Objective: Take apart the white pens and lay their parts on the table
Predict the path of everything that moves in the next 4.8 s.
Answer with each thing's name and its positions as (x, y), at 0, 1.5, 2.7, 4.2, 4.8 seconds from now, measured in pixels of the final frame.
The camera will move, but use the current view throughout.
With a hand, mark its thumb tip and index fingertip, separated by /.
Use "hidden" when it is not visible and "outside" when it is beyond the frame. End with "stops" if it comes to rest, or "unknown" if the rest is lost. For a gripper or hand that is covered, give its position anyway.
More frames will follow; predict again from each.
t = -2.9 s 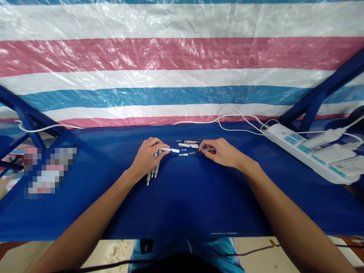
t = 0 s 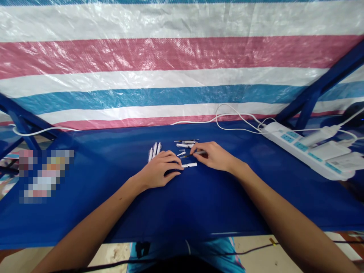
right hand: (194, 155)/(189, 157) (200, 152)/(194, 153) (203, 151)/(199, 152) (200, 153)/(199, 155) (191, 156)/(190, 158)

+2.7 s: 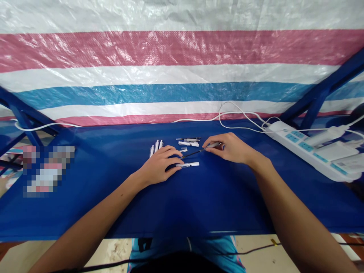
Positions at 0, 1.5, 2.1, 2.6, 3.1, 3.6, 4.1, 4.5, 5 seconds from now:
dark pen refill: (200, 151) (197, 153) (199, 151) (199, 151) (193, 150) (190, 154) stops
right hand: (206, 149)/(201, 150) (202, 151)/(201, 153) (193, 154)/(192, 156) (191, 152)/(188, 154) (192, 151)/(183, 151) (188, 154)/(185, 155) (193, 149)/(190, 150) (195, 144)/(194, 149) (200, 143)/(196, 143)

